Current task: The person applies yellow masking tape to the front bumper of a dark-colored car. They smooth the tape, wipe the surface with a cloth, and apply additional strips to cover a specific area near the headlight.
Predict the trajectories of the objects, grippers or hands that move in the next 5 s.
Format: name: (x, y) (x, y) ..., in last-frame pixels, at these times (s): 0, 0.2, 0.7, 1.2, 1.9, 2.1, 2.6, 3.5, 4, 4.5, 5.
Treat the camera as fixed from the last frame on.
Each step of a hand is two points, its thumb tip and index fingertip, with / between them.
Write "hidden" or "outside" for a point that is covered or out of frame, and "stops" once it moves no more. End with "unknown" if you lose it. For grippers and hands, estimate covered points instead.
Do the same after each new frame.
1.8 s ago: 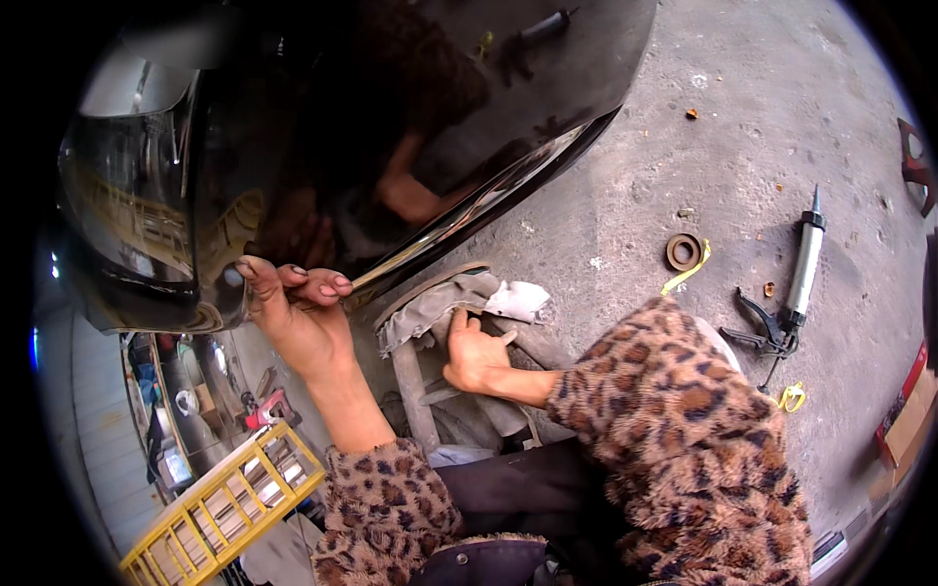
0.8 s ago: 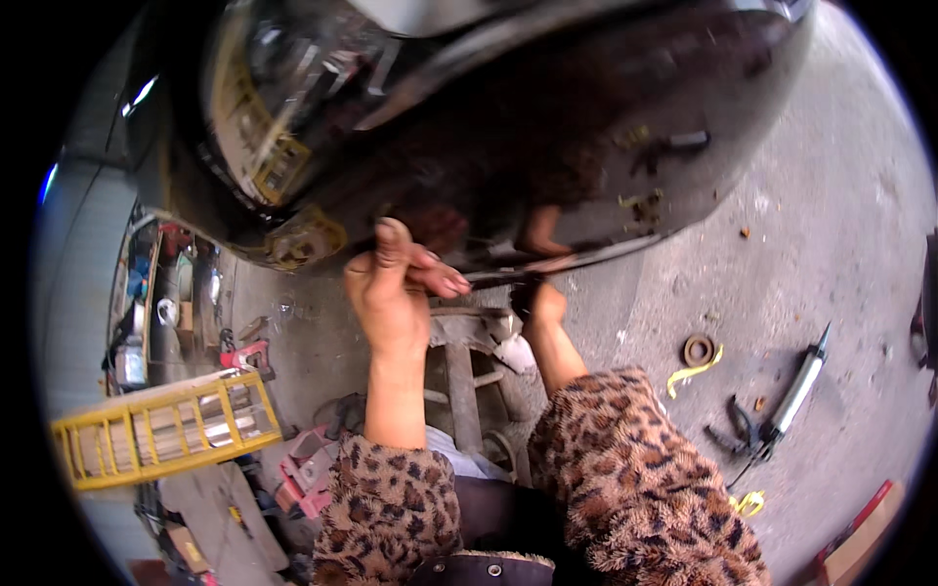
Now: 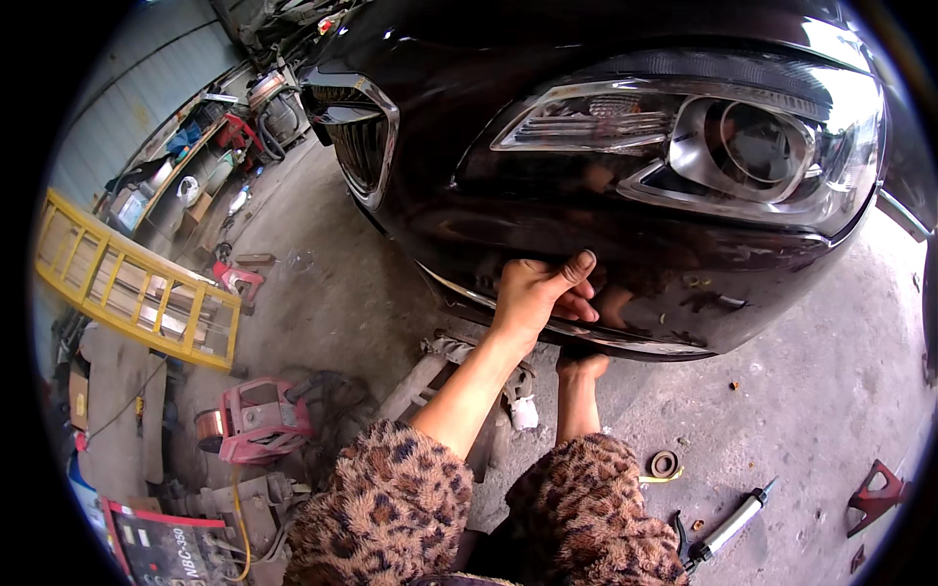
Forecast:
left hand: (587, 251)/(580, 284) (598, 260)/(590, 298) (613, 259)/(605, 294) (599, 268)/(599, 296) (590, 310)/(577, 330) (596, 311)/(584, 325) (511, 324)/(536, 338) (550, 323)/(541, 306) (524, 305)/(531, 286) (527, 305)/(540, 283) (490, 305)/(506, 284)
right hand: (614, 329)/(598, 307) (617, 326)/(606, 314) (608, 315)/(606, 315) (631, 365)/(611, 371) (532, 298)/(543, 281) (534, 282)/(565, 272) (510, 274)/(535, 264) (519, 266)/(540, 261) (521, 256)/(543, 259) (520, 261)/(541, 261) (521, 265)/(537, 259)

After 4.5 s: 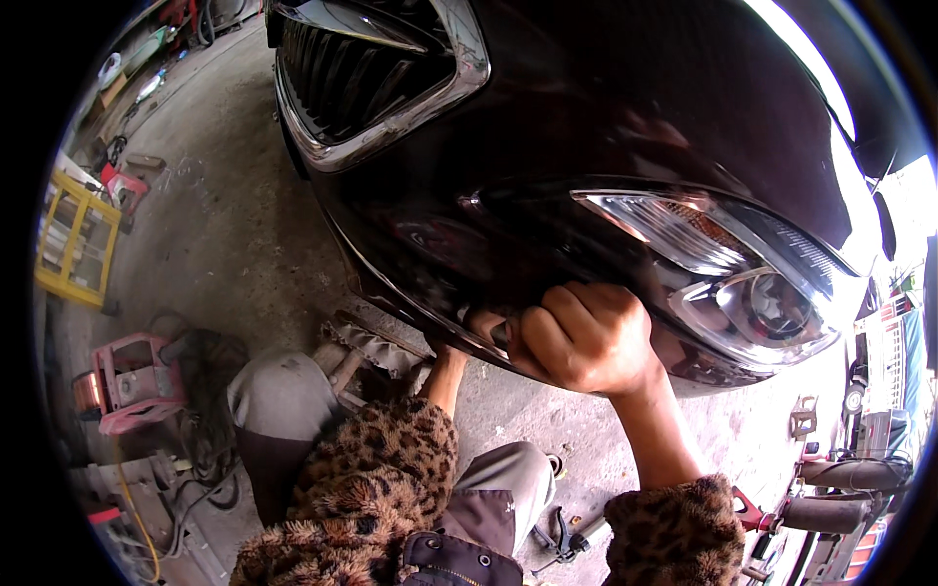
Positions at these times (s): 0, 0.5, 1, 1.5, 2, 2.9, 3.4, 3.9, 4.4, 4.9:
left hand: (444, 295)/(463, 274) (405, 287)/(426, 266) (407, 291)/(431, 267) (407, 290)/(427, 268) (412, 286)/(434, 266) (424, 287)/(448, 276) (417, 296)/(440, 289) (404, 278)/(427, 266) (429, 325)/(439, 330) (571, 334)/(576, 283)
right hand: (527, 319)/(559, 333) (522, 319)/(551, 326) (516, 324)/(548, 323) (500, 330)/(534, 331) (502, 323)/(532, 317) (516, 305)/(556, 296) (595, 300)/(621, 295) (596, 293)/(625, 292) (608, 304)/(633, 306) (622, 314)/(646, 314)

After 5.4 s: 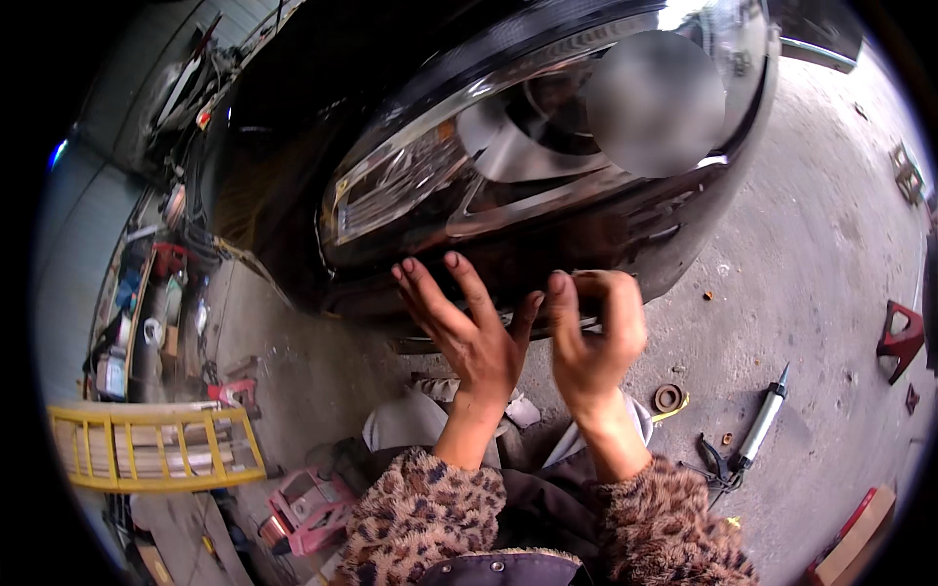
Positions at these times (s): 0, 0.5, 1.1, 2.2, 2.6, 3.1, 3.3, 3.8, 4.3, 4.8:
small wooden stool with cloth-wrapped seat: (491, 410) (491, 410) (473, 429) (706, 391) (829, 381) outside outside outside stops
left hand: (534, 289)/(453, 248) (528, 283)/(446, 245) (522, 286)/(445, 248) (556, 298)/(453, 252) (554, 290)/(446, 248) (532, 270)/(447, 241) unknown
right hand: (544, 278)/(577, 283) (522, 247)/(581, 251) (476, 415)/(510, 402) (712, 422)/(729, 417) (837, 405)/(832, 410) outside outside (684, 535)/(679, 535) (512, 268)/(557, 308) (519, 256)/(558, 305)

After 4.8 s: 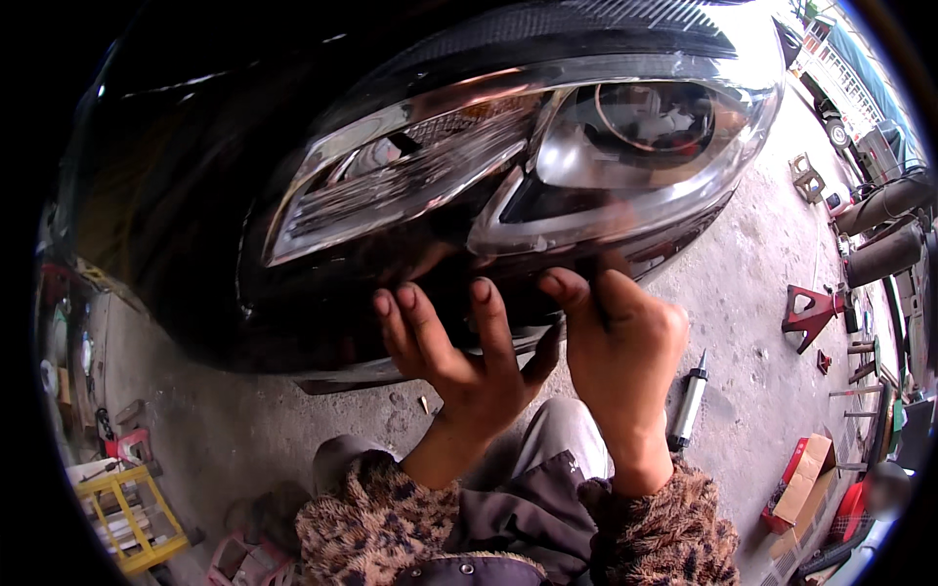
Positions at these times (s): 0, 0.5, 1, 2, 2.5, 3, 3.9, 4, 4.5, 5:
small wooden wedge: (424, 404) (424, 404) (428, 399) (510, 332) (539, 324) (612, 297) (483, 271) (469, 264) (470, 256) (474, 250)
left hand: (537, 326)/(475, 280) (408, 403)/(406, 405) (432, 399)/(424, 404) (508, 337)/(495, 329) (503, 321)/(509, 321) (523, 329)/(518, 308) (539, 349)/(518, 335) (536, 340)/(514, 326) (527, 332)/(515, 308) (534, 319)/(516, 299)
right hand: (551, 273)/(596, 325) (551, 245)/(589, 277) (557, 251)/(600, 291) (547, 255)/(589, 285) (550, 267)/(585, 302) (591, 331)/(597, 315) (495, 342)/(475, 289) (490, 328)/(471, 280) (500, 325)/(480, 274) (500, 305)/(483, 280)

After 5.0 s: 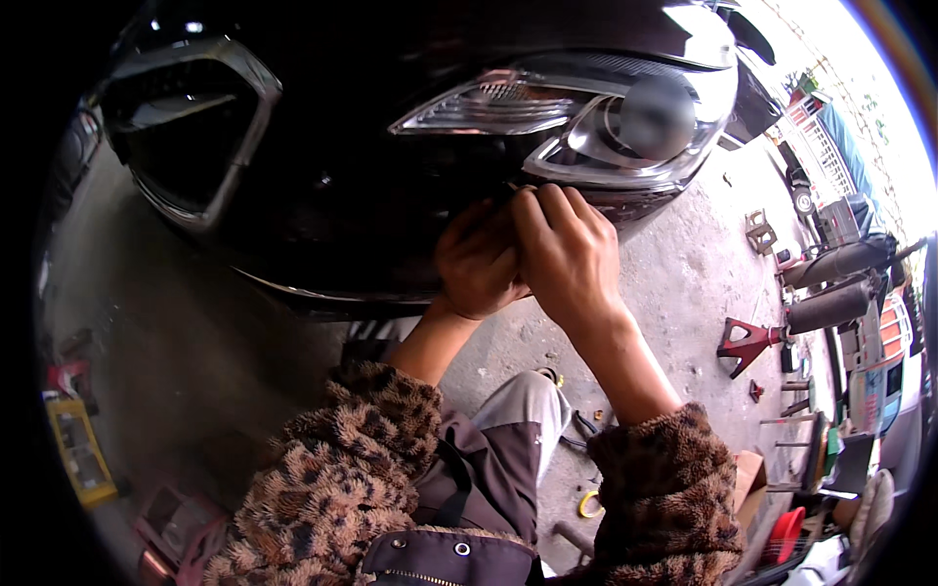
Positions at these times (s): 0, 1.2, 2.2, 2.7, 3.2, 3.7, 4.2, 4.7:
small wooden wedge: (516, 189) (621, 233) (596, 197) (609, 212) (601, 207) (604, 216) (626, 233) (542, 205)
left hand: (545, 251)/(532, 235) (488, 196)/(462, 219) (480, 198)/(470, 220) (499, 196)/(472, 216) (497, 194)/(476, 217) (495, 204)/(478, 223) (499, 202)/(479, 221) (495, 220)/(489, 213)
right hand: (529, 229)/(527, 205) (624, 247)/(632, 238) (594, 228)/(598, 207) (596, 229)/(618, 206) (587, 219)/(605, 212) (590, 228)/(608, 224) (610, 240)/(627, 224) (542, 220)/(542, 192)

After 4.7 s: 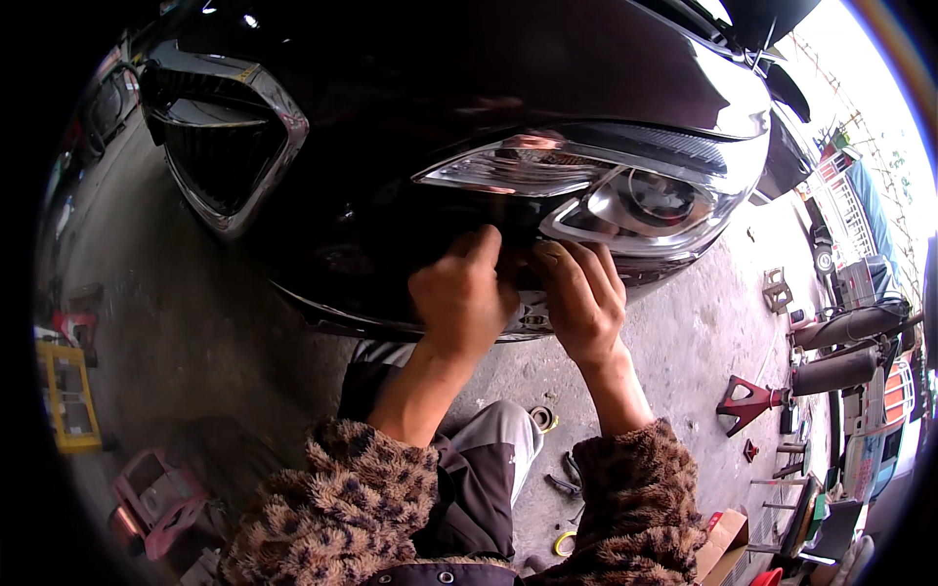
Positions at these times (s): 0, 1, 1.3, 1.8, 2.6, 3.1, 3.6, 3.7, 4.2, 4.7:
small wooden wedge: (545, 252) (562, 272) (545, 273) (468, 249) (464, 249) (473, 241) (470, 244) (470, 244) (467, 251) (464, 250)
left hand: (500, 260)/(494, 254) (458, 251)/(421, 273) (444, 244)/(412, 275) (444, 246)/(414, 270) (445, 241)/(412, 265) (451, 236)/(419, 260) (447, 239)/(413, 268) (448, 242)/(416, 267) (460, 267)/(478, 239) (451, 259)/(472, 238)
right hand: (545, 266)/(546, 239) (541, 273)/(578, 273) (522, 274)/(549, 274) (479, 263)/(480, 244) (480, 268)/(472, 241) (492, 265)/(509, 264) (498, 246)/(521, 274) stops

